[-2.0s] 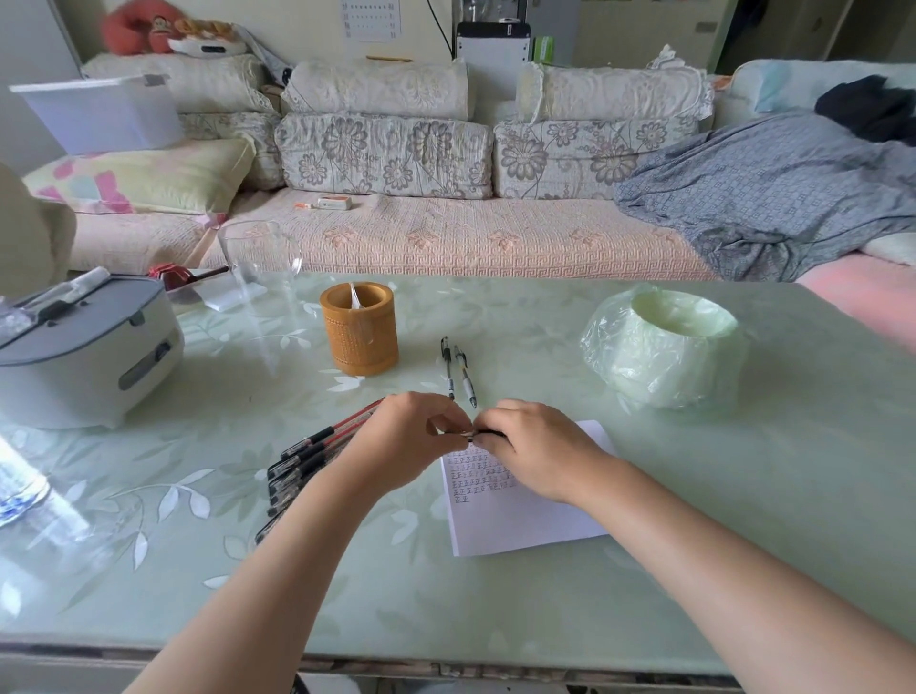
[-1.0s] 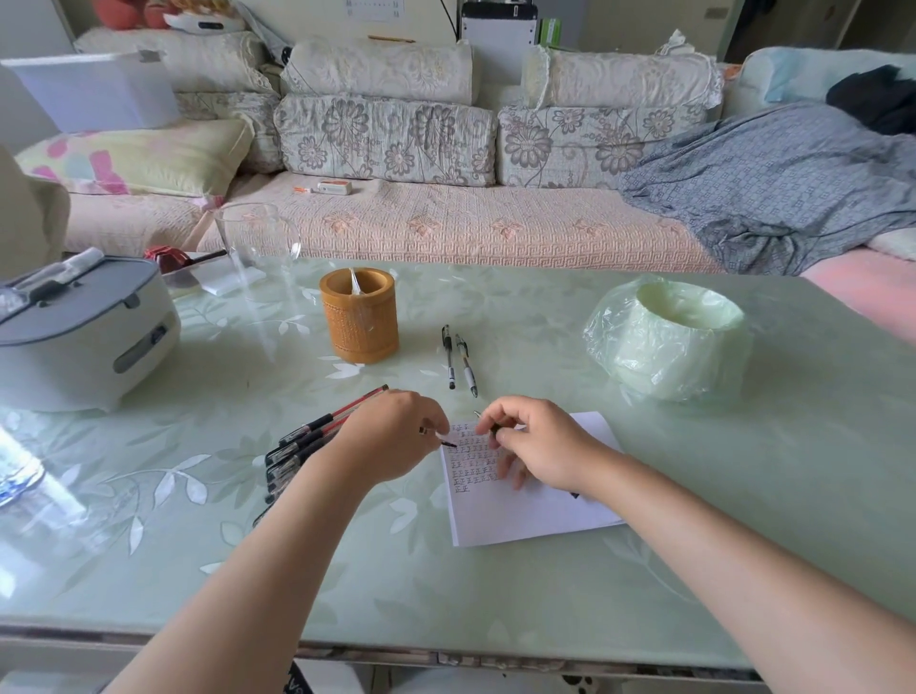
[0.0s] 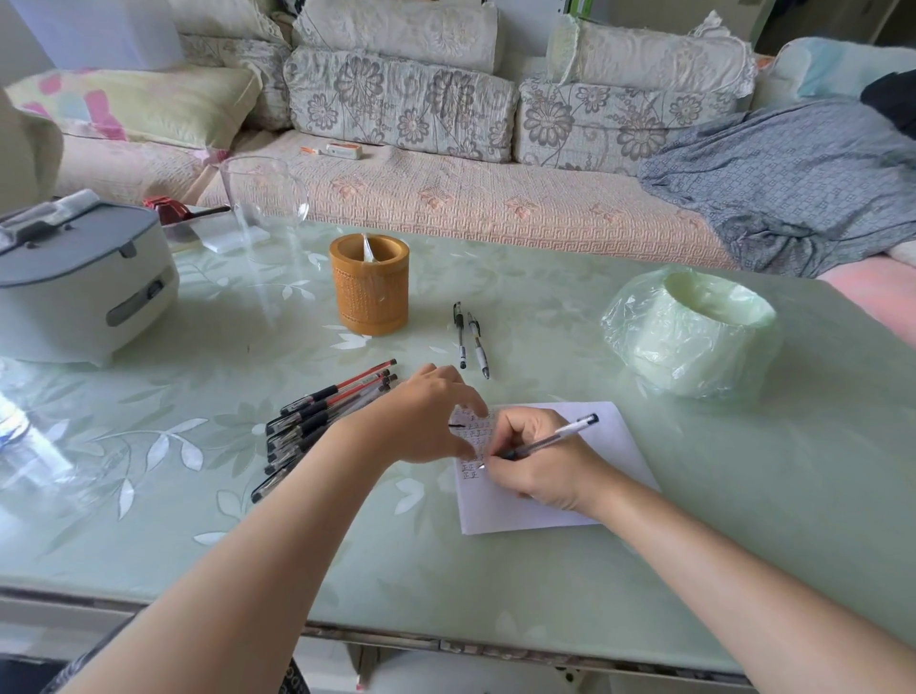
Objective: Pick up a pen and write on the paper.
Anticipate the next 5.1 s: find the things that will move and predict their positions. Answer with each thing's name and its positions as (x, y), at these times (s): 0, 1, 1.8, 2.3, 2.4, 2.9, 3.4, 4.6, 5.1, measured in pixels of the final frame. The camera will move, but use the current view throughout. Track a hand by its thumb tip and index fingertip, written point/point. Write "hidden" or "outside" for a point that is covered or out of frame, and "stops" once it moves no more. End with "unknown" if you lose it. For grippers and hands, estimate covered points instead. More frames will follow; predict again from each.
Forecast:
clear gel pen with black grip: (544, 441) (549, 456) (552, 456) (552, 456) (552, 456) (568, 430) (534, 430) (527, 430) (507, 400)
clear pen cap with black clip: (457, 426) (457, 426) (457, 426) (457, 426) (458, 426) (457, 427) (452, 424) (507, 435) (483, 394)
left hand: (478, 454)/(489, 411) (486, 458)/(489, 415) (486, 458)/(489, 416) (487, 457)/(490, 415) (487, 457)/(490, 415) (483, 453)/(488, 416) (443, 421)/(450, 409) (511, 437)/(506, 440) (469, 387)/(473, 391)
right hand: (488, 462)/(500, 457) (491, 470)/(509, 466) (495, 473)/(512, 466) (494, 476)/(509, 471) (495, 476)/(509, 471) (501, 443)/(519, 441) (529, 400)/(495, 372) (479, 445)/(539, 443) (509, 410)/(489, 391)

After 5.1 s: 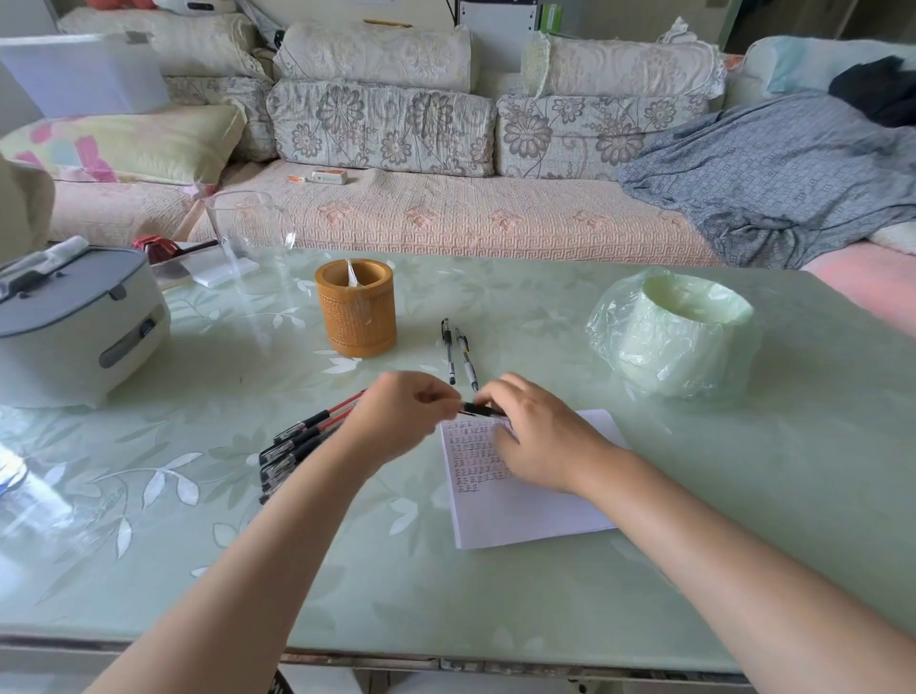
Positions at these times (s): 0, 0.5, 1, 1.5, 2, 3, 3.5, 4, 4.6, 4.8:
clear gel pen with black grip: (494, 414) (491, 360) (480, 347) (481, 352) stops
clear gel pen with black grip: hidden (379, 423) (396, 416) (417, 399) (471, 422) (494, 446) (528, 446) (515, 434) (544, 441) (544, 443)
clear pen cap with black clip: (469, 409) (472, 339) (469, 330) stops
clear pen cap with black clip: hidden hidden hidden hidden (420, 428) (460, 439) (456, 437) (457, 438) (452, 446) (454, 446)
left hand: (457, 404)/(460, 407) (381, 421)/(372, 415) (377, 412)/(378, 401) (402, 397)/(408, 397) (430, 439)/(433, 428) (476, 449)/(478, 443) (470, 447)/(468, 441) (443, 432)/(454, 425) (473, 464)/(462, 424) (472, 465)/(469, 425)
right hand: (497, 424)/(477, 406) (511, 387)/(513, 385) (482, 362)/(485, 359) (477, 362)/(451, 345) (507, 417)/(488, 414) (481, 445)/(496, 462) (474, 439)/(477, 447) (527, 430)/(496, 429) (502, 464)/(489, 463) (491, 472)/(499, 471)

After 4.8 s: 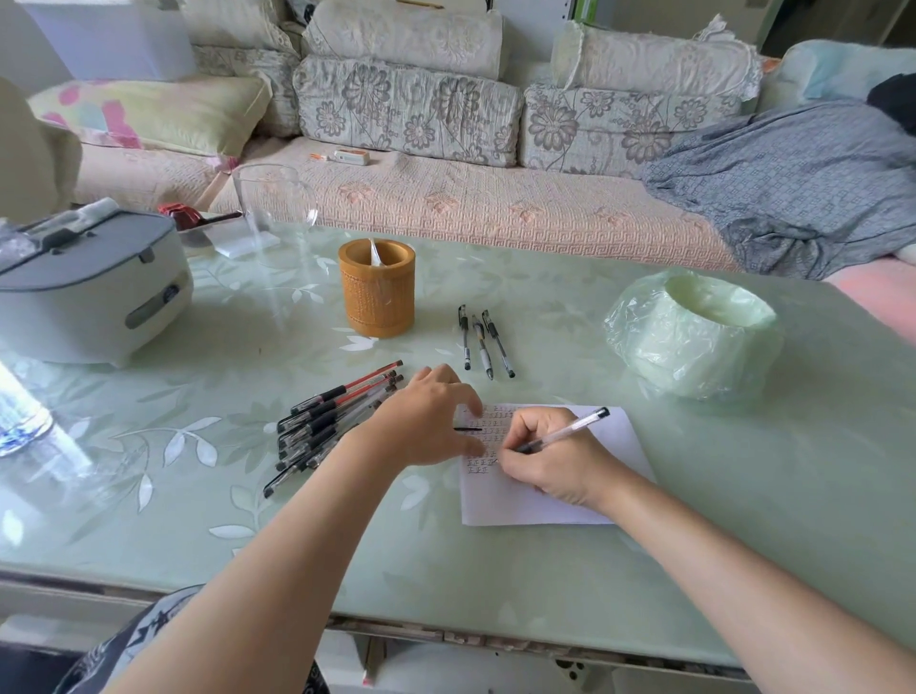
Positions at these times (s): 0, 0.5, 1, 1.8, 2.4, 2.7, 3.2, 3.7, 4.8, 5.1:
clear gel pen with black grip: (558, 432) (560, 444) (556, 450) (559, 452) (559, 453) (559, 448) (560, 414) (544, 418) (520, 418) (525, 441)
clear pen cap with black clip: (467, 429) (469, 427) (469, 428) (470, 427) (470, 428) (470, 428) (461, 427) (472, 405) (490, 435) (500, 458)
left hand: (484, 449)/(483, 410) (492, 456)/(491, 409) (495, 455)/(488, 406) (495, 455)/(488, 405) (496, 454)/(489, 406) (495, 455)/(488, 405) (457, 435)/(462, 412) (467, 411)/(463, 396) (494, 425)/(497, 428) (508, 456)/(504, 459)
right hand: (503, 457)/(512, 456) (503, 463)/(519, 459) (502, 466)/(522, 463) (505, 471)/(522, 463) (505, 472)/(519, 466) (505, 469)/(523, 462) (517, 416)/(499, 402) (534, 386)/(516, 367) (490, 438)/(522, 434) (482, 467)/(537, 454)

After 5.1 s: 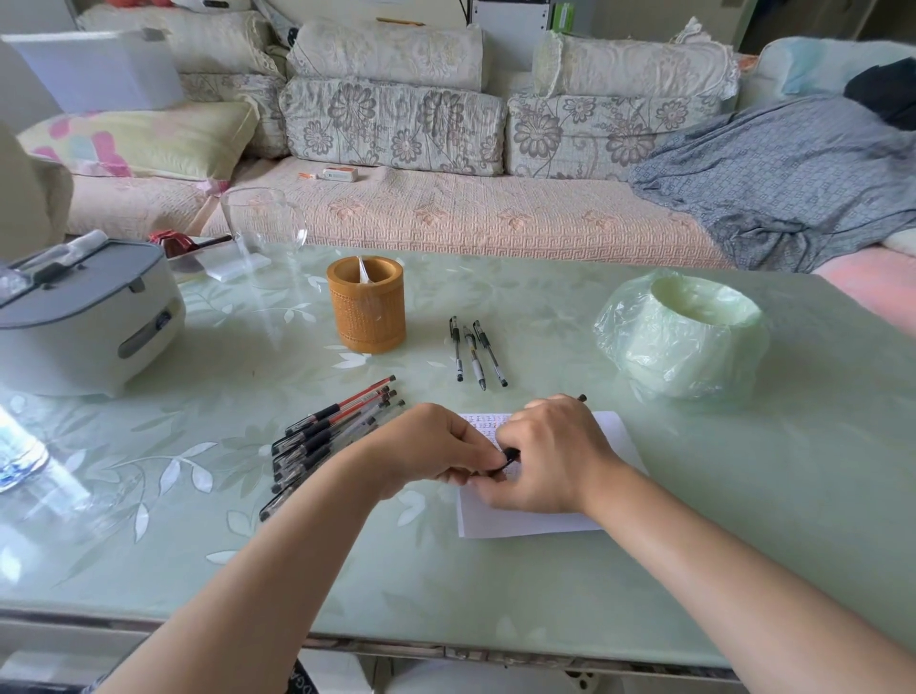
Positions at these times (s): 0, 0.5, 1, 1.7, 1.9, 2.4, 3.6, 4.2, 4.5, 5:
clear gel pen with black grip: (518, 451) (494, 413) (499, 364) (495, 346) (501, 353) stops
clear gel pen with black grip: hidden hidden hidden hidden (410, 389) (486, 399) (511, 429) (525, 436) stops
clear pen cap with black clip: (494, 469) (470, 407) (476, 331) (484, 329) stops
left hand: (501, 467)/(498, 470) (459, 396)/(464, 404) (387, 421)/(388, 405) (368, 406)/(378, 393) (378, 394)/(390, 387) (472, 403)/(481, 394) (484, 435)/(487, 425) (490, 437)/(499, 434) (484, 435)/(490, 433) (450, 431)/(462, 417)
right hand: (477, 479)/(530, 463) (504, 427)/(483, 410) (516, 396)/(511, 377) (502, 354)/(504, 355) (502, 357)/(495, 357) (503, 400)/(479, 396) (520, 425)/(510, 433) (497, 433)/(511, 447) (491, 427)/(509, 439) (528, 435)/(502, 427)

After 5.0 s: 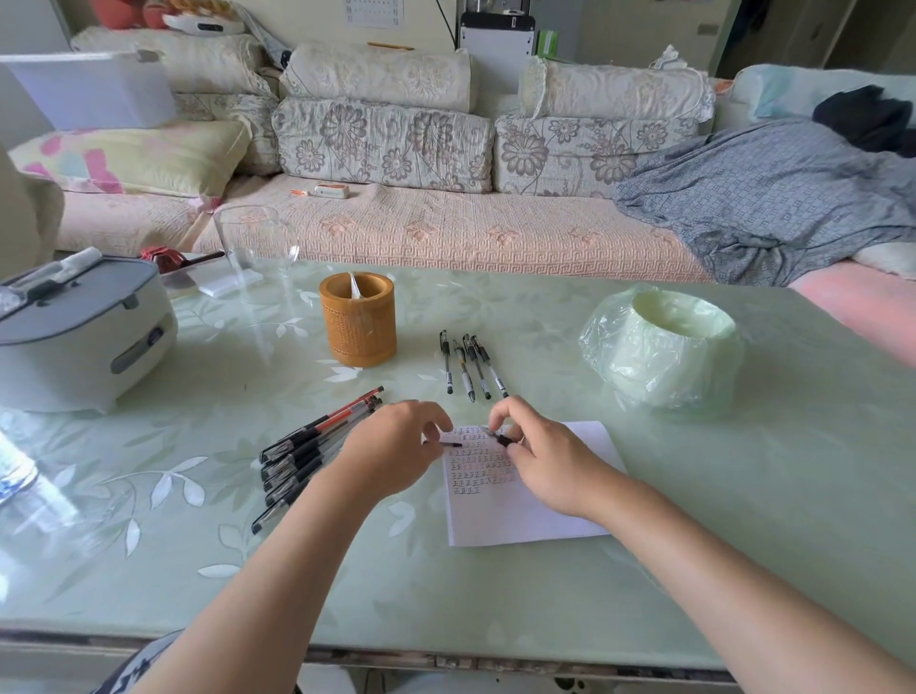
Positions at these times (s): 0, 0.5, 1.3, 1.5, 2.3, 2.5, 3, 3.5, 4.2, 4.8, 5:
clear gel pen with black grip: (512, 444) (535, 425) (525, 453) (526, 458) (531, 467) (530, 462) (531, 467) (530, 466) (526, 453) (517, 417) (521, 422)
clear pen cap with black clip: (449, 444) (445, 431) hidden hidden hidden hidden hidden hidden (440, 437) (449, 421) (456, 424)
left hand: (439, 442)/(451, 428) (462, 442)/(464, 414) (486, 470)/(469, 418) (487, 471)/(469, 417) (486, 470)/(468, 418) (486, 471)/(468, 418) (485, 471)/(468, 419) (486, 470)/(468, 418) (440, 448)/(433, 434) (451, 429)/(454, 421) (457, 430)/(461, 423)
right hand: (515, 445)/(490, 437) (502, 430)/(485, 439) (490, 480)/(508, 474) (489, 483)/(508, 479) (492, 487)/(509, 483) (492, 485)/(509, 482) (493, 488)/(508, 483) (497, 491)/(513, 483) (520, 428)/(489, 403) (506, 421)/(493, 413) (504, 423)/(489, 418)

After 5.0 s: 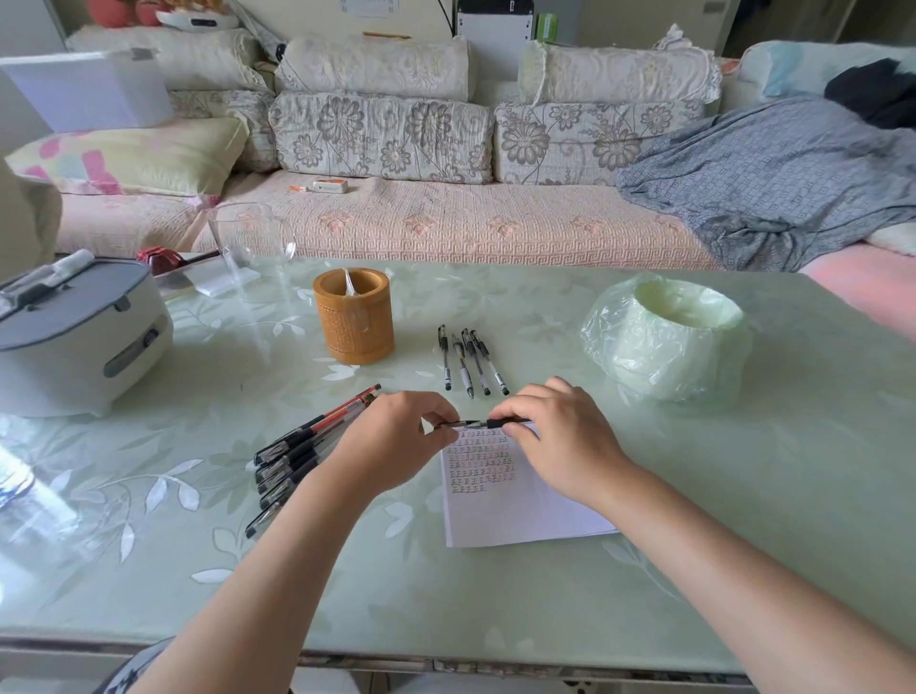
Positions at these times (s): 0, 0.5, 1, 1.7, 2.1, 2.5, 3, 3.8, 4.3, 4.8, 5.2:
clear gel pen with black grip: (515, 422) (515, 455) (510, 466) (490, 362) (508, 361) (497, 364) stops
clear gel pen with black grip: hidden hidden hidden hidden hidden (371, 388) (404, 395) (471, 408) (487, 436) (503, 438) (512, 440)
clear pen cap with black clip: (452, 424) (480, 471) (482, 475) (474, 333) (495, 339) (486, 342) stops
left hand: (454, 429)/(458, 422) (492, 457)/(486, 482) (482, 467)/(474, 491) (351, 424)/(357, 416) (346, 417)/(353, 411) (359, 420)/(365, 409) (376, 375)/(374, 383) (446, 429)/(454, 428) (448, 445)/(453, 438) (472, 444)/(474, 432) (473, 445)/(472, 443)
right hand: (503, 421)/(488, 415) (470, 481)/(517, 467) (464, 484)/(510, 478) (526, 396)/(520, 401) (538, 385)/(535, 394) (512, 381)/(513, 379) (480, 384)/(467, 373) (466, 419)/(457, 431) (501, 424)/(504, 435) (489, 438)/(490, 448) (488, 435)/(498, 450)

